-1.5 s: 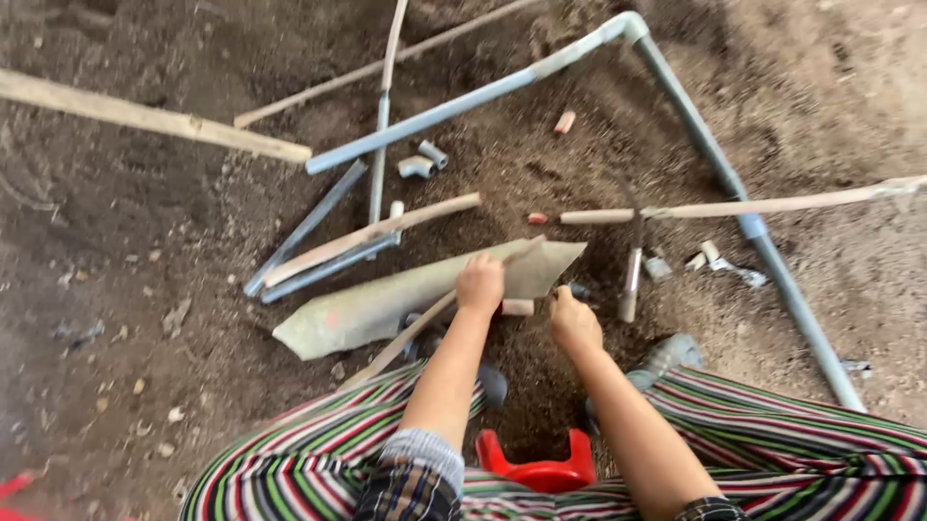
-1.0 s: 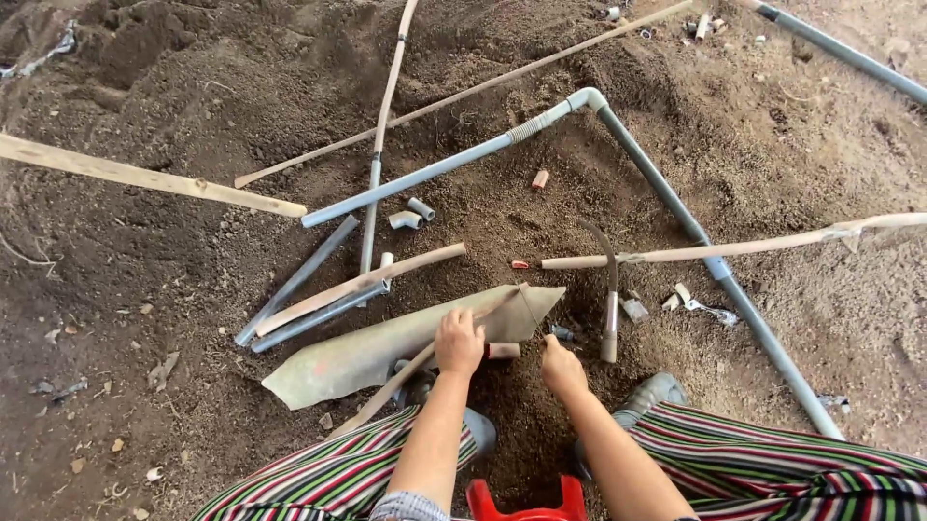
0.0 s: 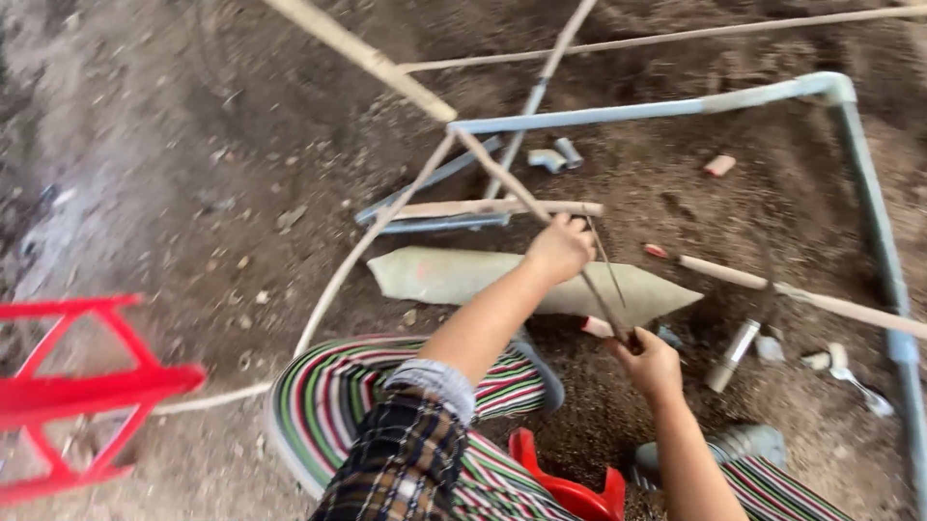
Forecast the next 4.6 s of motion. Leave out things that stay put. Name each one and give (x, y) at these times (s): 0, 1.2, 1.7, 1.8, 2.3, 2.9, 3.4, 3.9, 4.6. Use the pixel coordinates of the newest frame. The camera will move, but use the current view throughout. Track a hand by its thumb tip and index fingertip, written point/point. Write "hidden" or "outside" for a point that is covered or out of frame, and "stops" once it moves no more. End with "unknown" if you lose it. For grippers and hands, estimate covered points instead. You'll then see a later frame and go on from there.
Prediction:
long kinked beige hose: (369, 236) (651, 144) (801, 201) (832, 261) (780, 117) (521, 127) (557, 168) (572, 181) (585, 183)
thin hacksaw blade: (607, 268) (723, 283) (876, 368) (897, 394) (913, 379) (719, 298) (631, 261) (635, 272) (610, 277)
left hand: (585, 251)/(585, 258) (601, 222)/(581, 194) (515, 267)/(513, 256) (571, 279)/(563, 245) (525, 98)/(524, 75) (553, 246)/(546, 254) (618, 267)/(604, 273) (612, 263)/(601, 263) (604, 283)/(596, 253)
right hand: (605, 345)/(623, 345) (642, 335)/(635, 340) (827, 347)/(812, 343) (873, 367)/(855, 360) (870, 352)/(847, 345) (605, 333)/(619, 334) (612, 319)/(623, 316) (642, 343)/(637, 342) (616, 342)/(615, 337)

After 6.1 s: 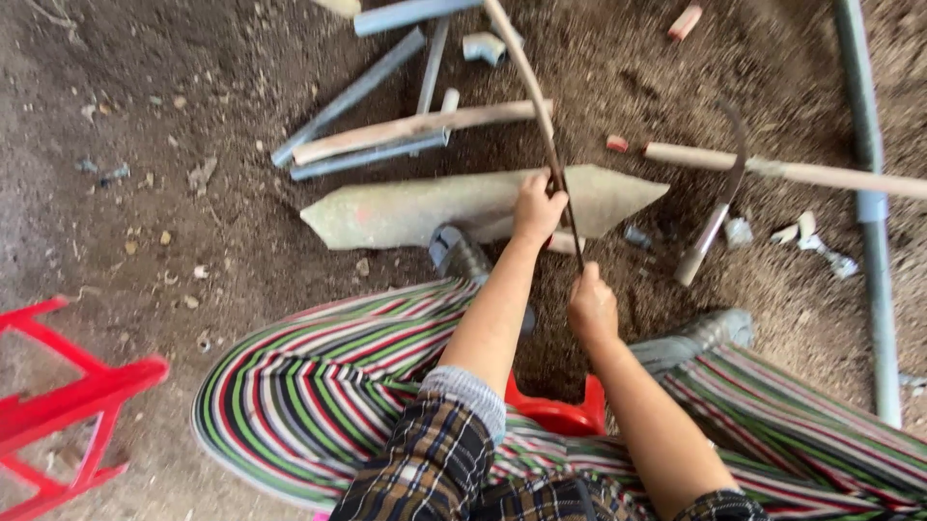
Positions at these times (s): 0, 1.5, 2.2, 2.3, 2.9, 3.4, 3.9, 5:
long kinked beige hose: (507, 32) (512, 54) (529, 79) (528, 81) (517, 64) (514, 50) stops
thin hacksaw blade: (569, 210) (565, 198) (567, 184) (566, 185) (562, 174) (563, 186) (567, 188) (572, 178)
left hand: (566, 197)/(553, 173) (565, 204)/(551, 176) (565, 202)/(553, 175) (566, 202)/(553, 175) (565, 204)/(553, 177) (562, 203)/(551, 177) (564, 203)/(553, 178) (570, 174)/(554, 160)
right hand: (582, 278)/(579, 277) (568, 263)/(573, 266) (574, 258)/(576, 261) (575, 258)/(576, 263) (568, 246)/(573, 250) (573, 259)/(577, 262) (576, 263)/(577, 265) (573, 248)/(577, 254)

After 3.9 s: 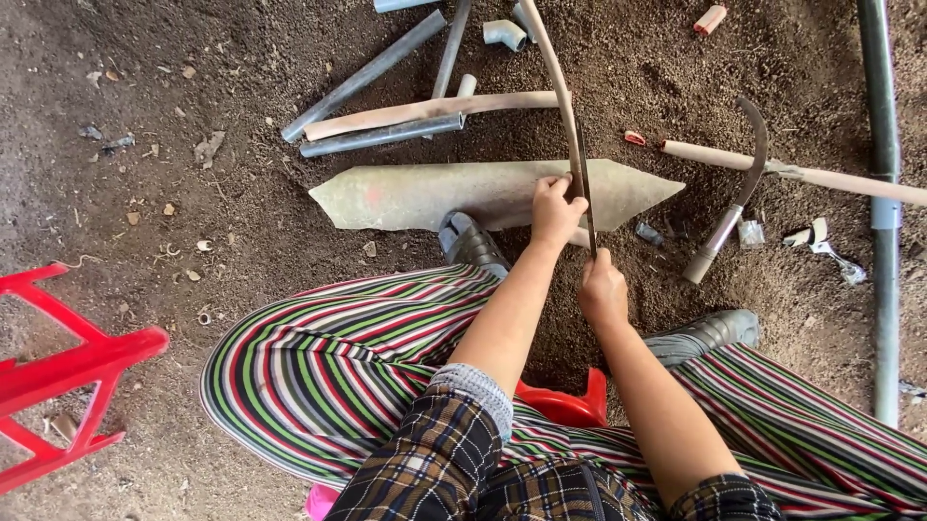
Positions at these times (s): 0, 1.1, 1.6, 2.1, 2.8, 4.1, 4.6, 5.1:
long kinked beige hose: (540, 32) (540, 34) (549, 52) (548, 53) (542, 41) (527, 21) (413, 59) (464, 77)
thin hacksaw blade: (587, 185) (593, 176) (594, 184) (589, 185) (587, 169) (637, 179) (809, 228) (850, 268)
left hand: (581, 200)/(571, 175) (591, 171)/(575, 156) (587, 188)/(574, 158) (587, 192)/(574, 157) (589, 193)/(573, 160) (573, 142)/(583, 135) (701, 186)/(651, 164) (566, 191)/(553, 160)
right hand: (591, 262)/(591, 264) (589, 246)/(592, 253) (589, 253)/(590, 257) (587, 254)/(592, 262) (587, 240)/(589, 247) (616, 248)/(606, 256) (828, 221)/(773, 225) (893, 261)/(874, 251)

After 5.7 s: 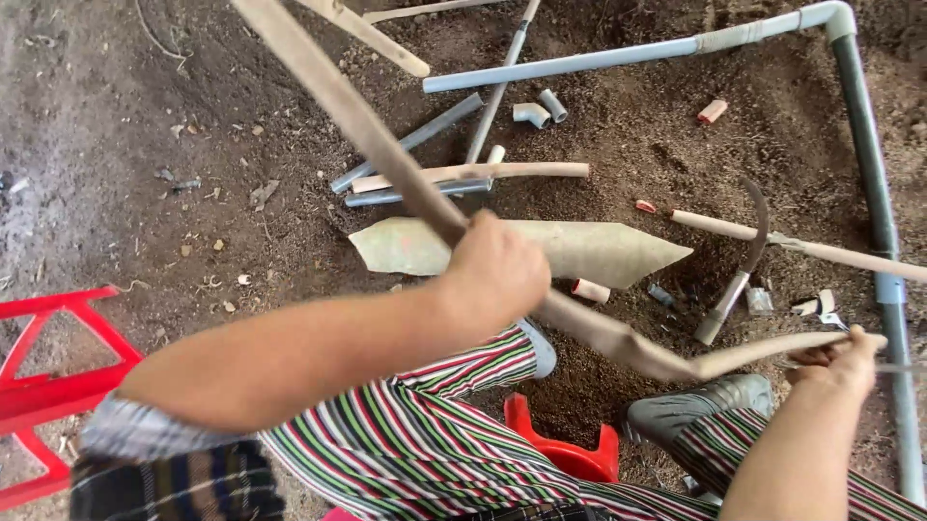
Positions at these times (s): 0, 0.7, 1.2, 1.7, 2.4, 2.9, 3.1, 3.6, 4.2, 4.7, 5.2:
long kinked beige hose: (420, 188) (322, 333) (194, 415) (329, 295) (360, 295) (367, 297) (366, 296) (358, 293) stops
thin hacksaw blade: (895, 368) (871, 300) (842, 243) (768, 238) (696, 239) (639, 237) (640, 236) (641, 247) (651, 273) (644, 258) (642, 246)
left hand: (520, 284)/(511, 277) (452, 414)/(443, 386) (356, 377)/(315, 392) (353, 310)/(332, 278) (599, 249)/(596, 248) (591, 246)/(589, 243) (596, 245)/(591, 236) (616, 242)/(614, 247) stops
right hand: (877, 329)/(850, 334) (812, 284)/(799, 289) (791, 219)/(790, 222) (668, 240)/(665, 248) (673, 249)/(681, 254) (647, 310)/(649, 301) (652, 316)/(656, 309) (654, 322)/(655, 318) (665, 349)/(666, 343) (651, 315)/(654, 307) (649, 290)/(648, 290)

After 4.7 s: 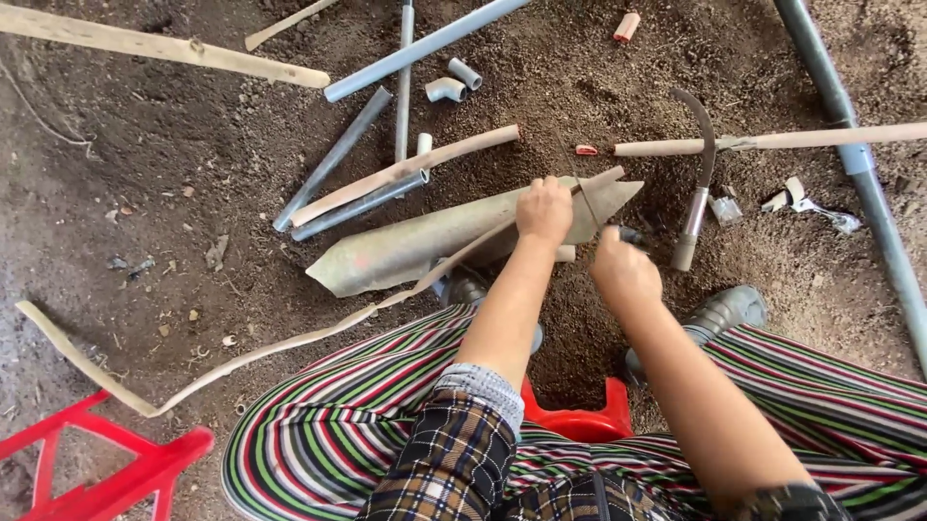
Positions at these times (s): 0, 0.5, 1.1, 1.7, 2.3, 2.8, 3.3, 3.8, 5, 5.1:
thin hacksaw blade: (588, 203) (583, 191) (588, 201) (586, 208) (584, 210) (562, 217) (561, 217) (555, 207) stops
left hand: (565, 194)/(561, 200) (564, 195)/(560, 200) (562, 196)/(560, 199) (552, 202)/(550, 206) (538, 210)/(527, 211) (546, 201)/(538, 203) (541, 198)/(538, 203) (539, 201)/(537, 207) stops
right hand: (611, 258)/(613, 248) (603, 233)/(602, 234) (619, 262)/(619, 256) (619, 269)/(619, 267) (622, 271)/(625, 267) (605, 281)/(603, 276) (601, 283)/(598, 274) (576, 255)/(579, 256) (570, 241)/(573, 241) (571, 248)/(573, 250)

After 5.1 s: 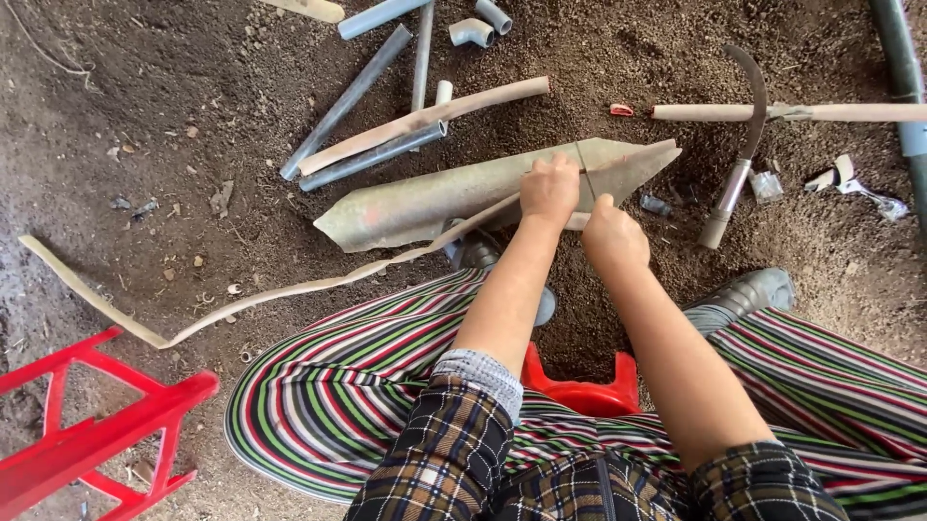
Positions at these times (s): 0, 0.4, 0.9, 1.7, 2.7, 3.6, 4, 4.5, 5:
thin hacksaw blade: (587, 172) (595, 193) (588, 177) (586, 178) (589, 183) (599, 200) (583, 167) (598, 191) (598, 185)
right hand: (601, 219)/(603, 221) (626, 269)/(626, 269) (595, 223)/(606, 222) (600, 231)/(603, 230) (605, 231)/(606, 232) (622, 260)/(623, 258) (602, 200)/(601, 201) (620, 247)/(626, 238) (616, 238)/(625, 228)

